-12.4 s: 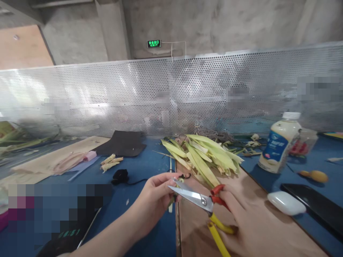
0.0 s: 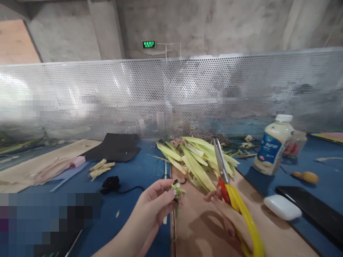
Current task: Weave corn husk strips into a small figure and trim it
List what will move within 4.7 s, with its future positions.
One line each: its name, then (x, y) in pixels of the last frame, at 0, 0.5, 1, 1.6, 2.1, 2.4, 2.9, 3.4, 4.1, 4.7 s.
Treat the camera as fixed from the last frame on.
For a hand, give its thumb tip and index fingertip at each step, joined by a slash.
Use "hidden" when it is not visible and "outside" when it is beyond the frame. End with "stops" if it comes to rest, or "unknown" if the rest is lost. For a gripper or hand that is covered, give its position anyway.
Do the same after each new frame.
red and yellow handled scissors: (228, 187) (223, 189) (216, 200) (208, 199) (207, 199) stops
small woven corn husk figure: (177, 191) (172, 188) (169, 182) (164, 177) stops
left hand: (178, 189)/(178, 184) (172, 185)/(172, 183) (171, 182)/(169, 178) (165, 176)/(163, 173) stops
right hand: (218, 198)/(213, 191) (219, 189)/(212, 205) (202, 207)/(212, 213) (217, 212)/(214, 197) unknown

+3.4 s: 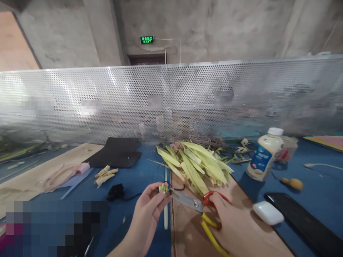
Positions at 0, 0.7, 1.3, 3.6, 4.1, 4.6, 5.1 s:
red and yellow handled scissors: (200, 206) (201, 206) (201, 206) (203, 214) (203, 214) (203, 214) (207, 206)
small woven corn husk figure: (165, 188) (165, 190) (166, 191) (167, 195) (167, 195) (167, 195) (163, 189)
left hand: (165, 190)/(164, 186) (164, 191)/(164, 187) (167, 193)/(165, 189) (169, 196)/(168, 192) (168, 197)/(167, 193) (168, 196)/(167, 192) (162, 191)/(161, 188)
right hand: (214, 216)/(217, 205) (212, 218)/(213, 207) (215, 220)/(214, 210) (213, 224)/(221, 217) unknown

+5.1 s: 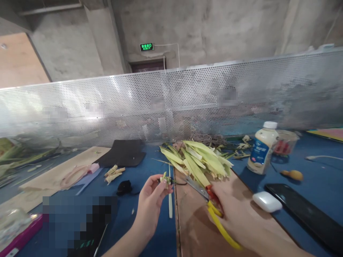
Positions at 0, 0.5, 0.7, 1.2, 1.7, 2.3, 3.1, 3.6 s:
small woven corn husk figure: (166, 180) (168, 181) (167, 181) (166, 182) (166, 182) (167, 185) (168, 189) (169, 190)
left hand: (165, 181)/(164, 179) (168, 182)/(166, 178) (167, 181)/(165, 178) (166, 181)/(165, 178) (165, 181)/(165, 180) (166, 182)/(164, 182) (167, 183)/(165, 185) (167, 183)/(165, 190)
right hand: (213, 205)/(219, 201) (215, 206)/(217, 198) (213, 206)/(215, 197) (212, 204)/(214, 195) (212, 205)/(212, 195) (211, 204)/(213, 195) (214, 203)/(217, 196) (212, 202)/(217, 195)

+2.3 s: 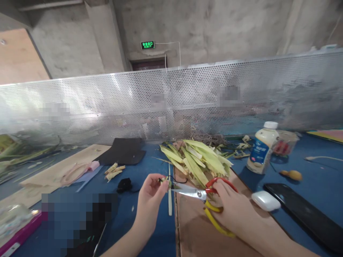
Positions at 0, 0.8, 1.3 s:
left hand: (166, 180)/(164, 180) (167, 181)/(165, 183) (167, 181)/(165, 188)

